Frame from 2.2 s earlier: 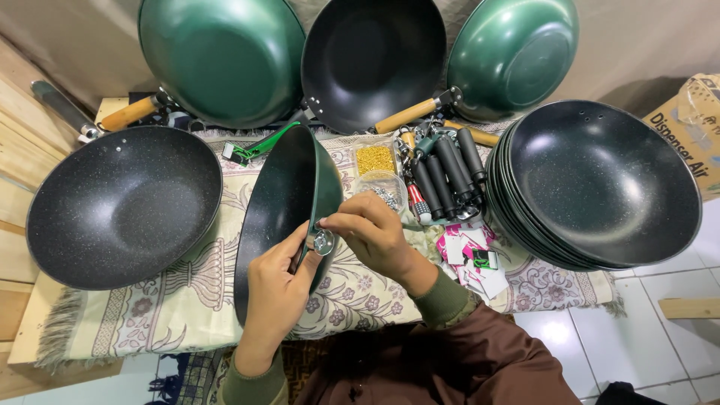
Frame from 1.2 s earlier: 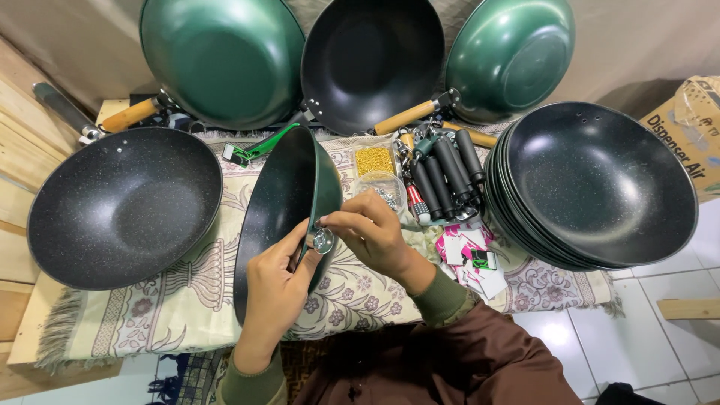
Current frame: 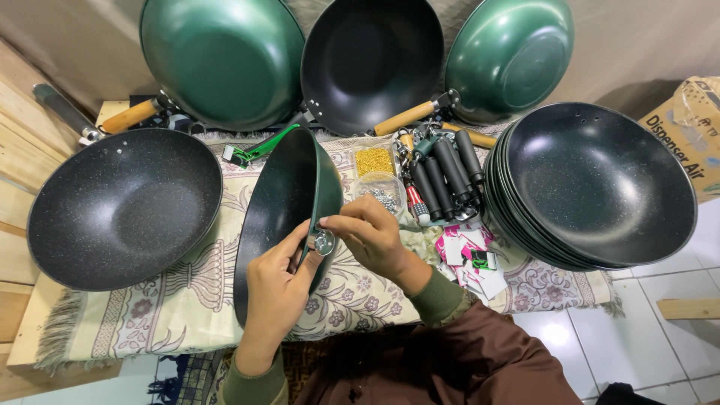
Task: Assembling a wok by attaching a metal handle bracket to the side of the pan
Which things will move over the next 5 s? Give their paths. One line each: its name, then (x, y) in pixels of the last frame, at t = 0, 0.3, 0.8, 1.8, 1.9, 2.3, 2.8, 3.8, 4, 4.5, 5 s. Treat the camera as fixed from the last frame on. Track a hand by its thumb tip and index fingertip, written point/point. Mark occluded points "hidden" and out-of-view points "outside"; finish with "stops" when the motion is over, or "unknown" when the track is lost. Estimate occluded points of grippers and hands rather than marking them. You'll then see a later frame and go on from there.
shiny metal handle bracket: (323, 241) (323, 241) (322, 241) (323, 240) (323, 240) (327, 238) (344, 231) (333, 207) stops
left hand: (323, 251)/(316, 221) (323, 252)/(315, 220) (325, 249)/(316, 218) (322, 250)/(314, 216) (323, 250)/(313, 217) (326, 254)/(308, 212) (323, 271)/(318, 248) (313, 254)/(305, 252) stops
right hand: (330, 227)/(324, 222) (329, 226)/(327, 220) (327, 227)/(332, 219) (327, 226)/(330, 219) (327, 226)/(330, 219) (333, 230)/(312, 215) (341, 218)/(328, 214) (391, 210)/(377, 204) (378, 214)/(373, 209) stops

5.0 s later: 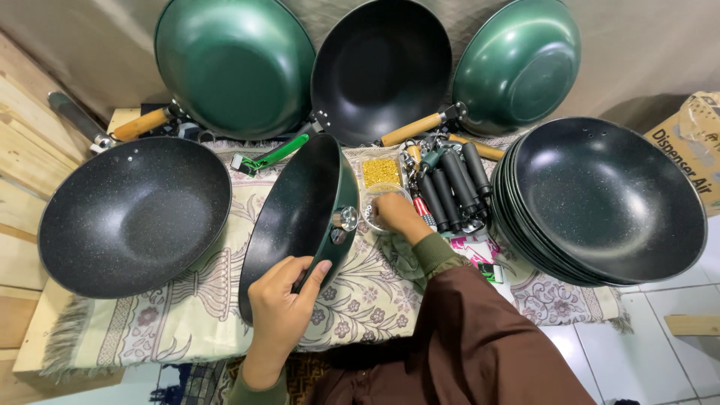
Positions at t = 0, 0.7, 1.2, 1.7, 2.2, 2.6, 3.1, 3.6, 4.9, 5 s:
shiny metal handle bracket: (345, 219) (356, 223) (365, 228) (365, 228) (363, 228) (362, 227) (365, 225) (349, 215) stops
left hand: (325, 266)/(317, 264) (333, 268)/(325, 267) (340, 272)/(331, 273) (339, 271)/(332, 272) (336, 273)/(330, 274) (336, 272)/(332, 251) (341, 269)/(346, 244) (335, 264)/(333, 236) stops
right hand: (381, 219)/(379, 217) (363, 143)/(365, 135) (348, 230)/(337, 241) (352, 228)/(342, 244) (345, 232)/(338, 247) (332, 236)/(302, 241) (337, 193)/(312, 178) (387, 194)/(378, 192) (384, 204)/(387, 204) (384, 204)/(388, 204)

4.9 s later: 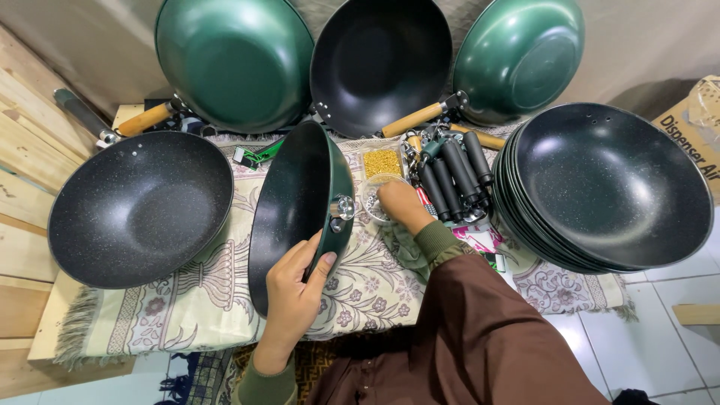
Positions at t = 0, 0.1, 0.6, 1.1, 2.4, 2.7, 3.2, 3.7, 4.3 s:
small silver nut: hidden hidden (375, 184) (341, 223) stops
right hand: (385, 198)/(389, 198) (385, 198)/(389, 198) (375, 185)/(379, 182) (347, 234)/(349, 225) (341, 236)/(345, 225) (341, 237)/(345, 223) (350, 238)/(345, 228) (346, 238)/(348, 228) (342, 239)/(344, 229)

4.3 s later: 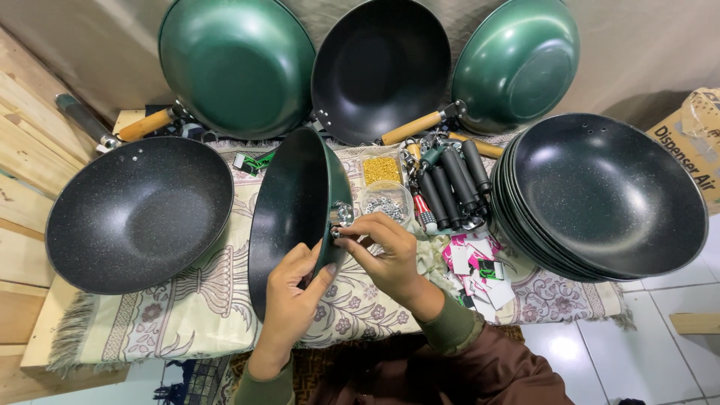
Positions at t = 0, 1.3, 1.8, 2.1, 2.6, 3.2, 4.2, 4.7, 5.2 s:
left hand: (336, 270)/(336, 241) (338, 275)/(339, 246) (338, 272)/(338, 244) (338, 272)/(338, 246) (338, 271)/(339, 249) (339, 271)/(339, 245) (338, 274)/(338, 244) (338, 274)/(339, 244) (338, 274)/(330, 227)

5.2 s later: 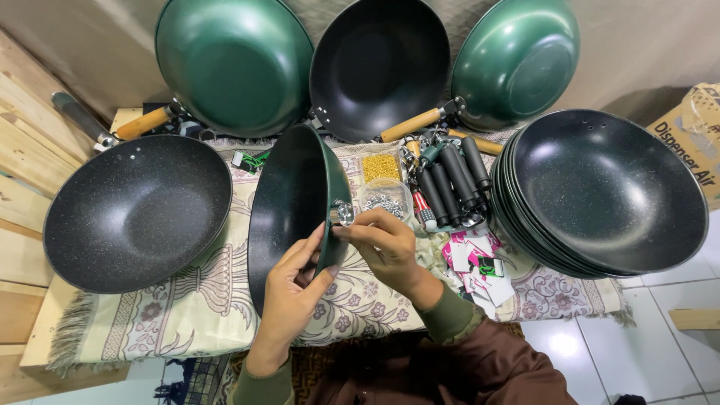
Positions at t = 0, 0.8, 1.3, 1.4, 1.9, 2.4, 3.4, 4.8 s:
right hand: (347, 236)/(337, 230) (341, 240)/(336, 232) (337, 236)/(343, 230) (338, 237)/(344, 231) (341, 234)/(341, 229) (341, 233)/(342, 229) (341, 233)/(341, 232) (381, 225)/(384, 226)

